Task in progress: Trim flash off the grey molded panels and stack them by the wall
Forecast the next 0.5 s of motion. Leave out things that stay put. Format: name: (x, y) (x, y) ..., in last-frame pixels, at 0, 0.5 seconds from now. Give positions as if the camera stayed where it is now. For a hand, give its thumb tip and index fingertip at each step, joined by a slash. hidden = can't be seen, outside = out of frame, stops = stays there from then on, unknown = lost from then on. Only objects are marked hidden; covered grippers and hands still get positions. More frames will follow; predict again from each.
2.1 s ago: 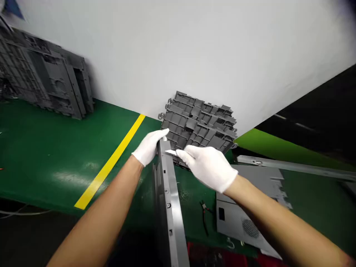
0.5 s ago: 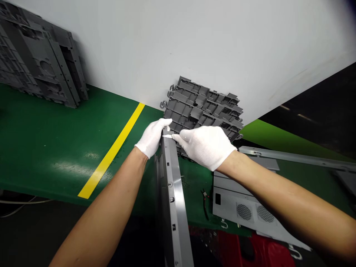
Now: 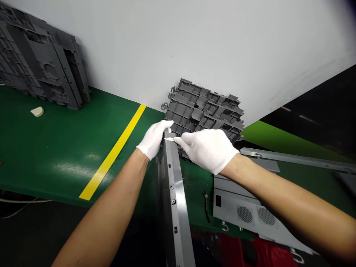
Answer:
slim metal trimming knife: (175, 139) (181, 137)
right hand: (175, 141)/(190, 147) (185, 133)/(192, 152)

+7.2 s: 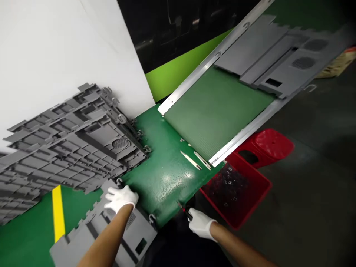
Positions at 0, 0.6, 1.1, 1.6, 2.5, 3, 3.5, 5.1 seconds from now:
grey molded panel: (106, 234) (99, 248) (102, 248) (103, 248) (107, 247) (107, 249) (106, 247) hidden
red and black side cutters: (185, 211) (164, 232) (164, 234) (160, 231) (166, 232) (166, 231) (165, 229) (163, 210)
left hand: (134, 192)/(128, 191) (160, 213)/(150, 221) (160, 216)/(150, 222) (160, 216)/(149, 223) (162, 220)/(159, 223) (161, 221)/(159, 221) (157, 220)/(157, 220) unknown
right hand: (192, 223)/(189, 221) (172, 244)/(167, 235) (172, 242)/(168, 237) (162, 235)/(167, 236) (170, 238)/(174, 237) (170, 235)/(173, 236) (168, 235)/(172, 232) (162, 216)/(166, 218)

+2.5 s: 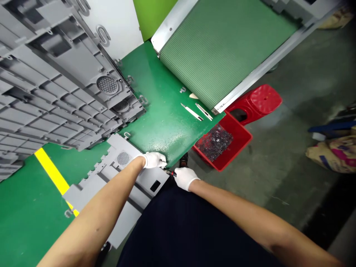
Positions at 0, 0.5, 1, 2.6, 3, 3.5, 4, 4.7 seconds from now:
red and black side cutters: (171, 173) (171, 172) (170, 170) (167, 156) (146, 149) (142, 146) (141, 145) (142, 140)
right hand: (175, 176)/(177, 176) (175, 175)/(177, 175) (172, 175)/(175, 173) (166, 161)/(170, 163) (142, 151)/(151, 158) (138, 146)/(147, 154) (138, 146)/(147, 153) (141, 143)/(151, 151)

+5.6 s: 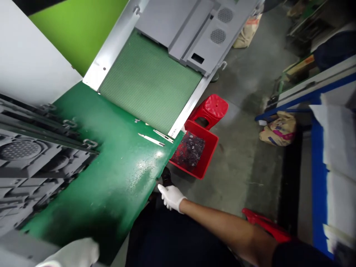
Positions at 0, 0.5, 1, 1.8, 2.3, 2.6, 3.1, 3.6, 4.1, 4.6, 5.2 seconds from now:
red and black side cutters: (160, 185) (156, 171) (168, 173) (163, 189) (162, 189) (163, 188) (161, 187) (161, 187) (161, 186) stops
right hand: (159, 185)/(162, 199) (155, 170)/(160, 183) (167, 175)/(174, 185) (163, 191)/(169, 193) (162, 191)/(168, 193) (163, 191)/(168, 193) (162, 191)/(168, 194) (161, 189)/(169, 192) (160, 189)/(168, 191) stops

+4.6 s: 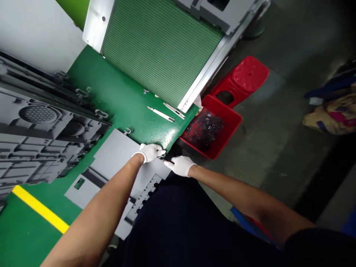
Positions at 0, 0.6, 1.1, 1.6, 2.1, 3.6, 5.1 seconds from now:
grey molded panel: (118, 182) (118, 183) (117, 183) (115, 181) (122, 184) (114, 191) (106, 196)
red and black side cutters: (167, 159) (166, 158) (166, 159) (175, 160) (171, 155) (142, 149) (137, 149)
left hand: (167, 152)/(160, 157) (166, 151)/(159, 156) (166, 151)/(159, 156) (179, 135)/(178, 129) (135, 131)/(131, 136) (138, 140)/(135, 143) (132, 142)/(130, 145)
right hand: (165, 163)/(173, 166) (164, 163)/(173, 164) (164, 163)/(172, 165) (175, 160)/(179, 169) (170, 154)/(174, 165) (135, 152)/(146, 157) (129, 154)/(140, 158)

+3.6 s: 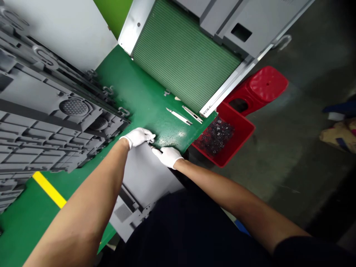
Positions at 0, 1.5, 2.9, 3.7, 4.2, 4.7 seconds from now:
grey molded panel: (139, 185) (132, 190) (119, 186) hidden hidden hidden
slim metal trimming knife: (179, 116) (179, 116) (179, 116) (179, 116) (161, 131) (127, 160)
red and black side cutters: (156, 148) (151, 148) (177, 154) (187, 150) (167, 147) (167, 147)
left hand: (158, 138)/(153, 142) (152, 140)/(148, 143) (158, 127)/(156, 133) unknown
right hand: (153, 150)/(161, 156) (147, 151)/(156, 156) (177, 155)/(180, 166) (186, 151)/(189, 160) (171, 121)/(172, 122) (100, 195)/(119, 197)

